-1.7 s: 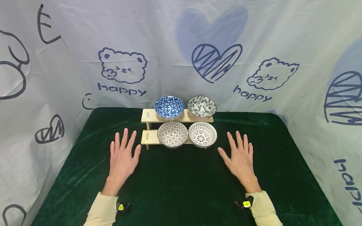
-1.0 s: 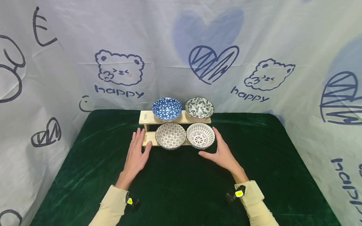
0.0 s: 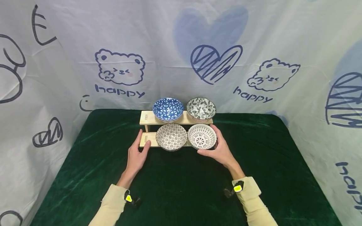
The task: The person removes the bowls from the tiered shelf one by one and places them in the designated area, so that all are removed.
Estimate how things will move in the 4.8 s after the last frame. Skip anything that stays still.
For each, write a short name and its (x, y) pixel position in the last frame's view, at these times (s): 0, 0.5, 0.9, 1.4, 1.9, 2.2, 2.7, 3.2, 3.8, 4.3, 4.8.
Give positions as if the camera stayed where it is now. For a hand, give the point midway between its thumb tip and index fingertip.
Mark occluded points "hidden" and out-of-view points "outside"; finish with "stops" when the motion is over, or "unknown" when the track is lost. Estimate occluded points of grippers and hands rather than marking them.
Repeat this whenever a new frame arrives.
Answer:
white bowl with radial dashed pattern: (202, 137) (202, 137) (202, 137) (202, 136) (202, 137) (204, 136) (206, 136) (213, 134) (224, 129) (226, 127) (229, 128)
right hand: (202, 135) (202, 136) (202, 136) (202, 135) (202, 136) (203, 136) (206, 135) (212, 134) (223, 129) (225, 127) (227, 128)

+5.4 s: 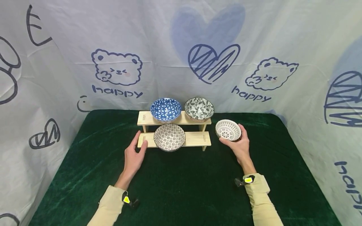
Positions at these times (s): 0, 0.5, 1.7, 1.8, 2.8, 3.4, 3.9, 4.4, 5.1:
right hand: (227, 130) (227, 130) (229, 129) (229, 129) (229, 129) (231, 127) (228, 124) (207, 134) (196, 137)

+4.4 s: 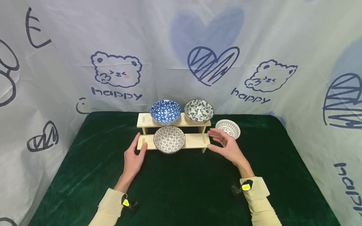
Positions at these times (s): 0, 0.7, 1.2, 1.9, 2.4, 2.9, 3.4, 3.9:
right hand: (207, 135) (196, 138) (185, 137) (176, 137) (173, 138) stops

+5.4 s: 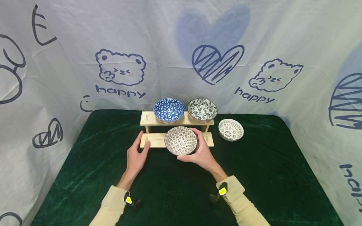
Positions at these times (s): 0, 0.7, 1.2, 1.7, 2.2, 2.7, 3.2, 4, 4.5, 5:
brown diamond-patterned bowl: (181, 141) (192, 139) (201, 139) (207, 138) (216, 137) (229, 131) (236, 127) (249, 123) (256, 124) (260, 128)
right hand: (184, 140) (194, 139) (202, 138) (208, 138) (216, 137) (228, 132) (235, 128) (246, 124) (252, 125) (256, 128)

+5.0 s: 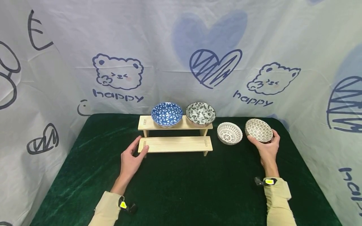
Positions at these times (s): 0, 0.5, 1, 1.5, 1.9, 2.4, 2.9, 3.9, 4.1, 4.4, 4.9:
right hand: (255, 131) (254, 133) (254, 132) (256, 133) (257, 131) (266, 128) (259, 124) (235, 125) (231, 127) (223, 127) (211, 121)

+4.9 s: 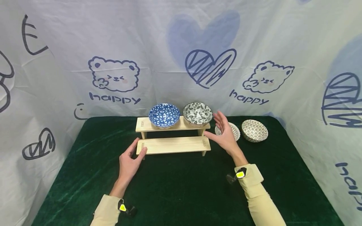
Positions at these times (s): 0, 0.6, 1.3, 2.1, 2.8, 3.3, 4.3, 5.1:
green floral-patterned bowl: (198, 114) (198, 114) (198, 113) (199, 114) (206, 118) (214, 125) (227, 144) (234, 155)
right hand: (209, 121) (202, 116) (200, 115) (200, 116) (207, 120) (215, 125) (227, 143) (232, 153)

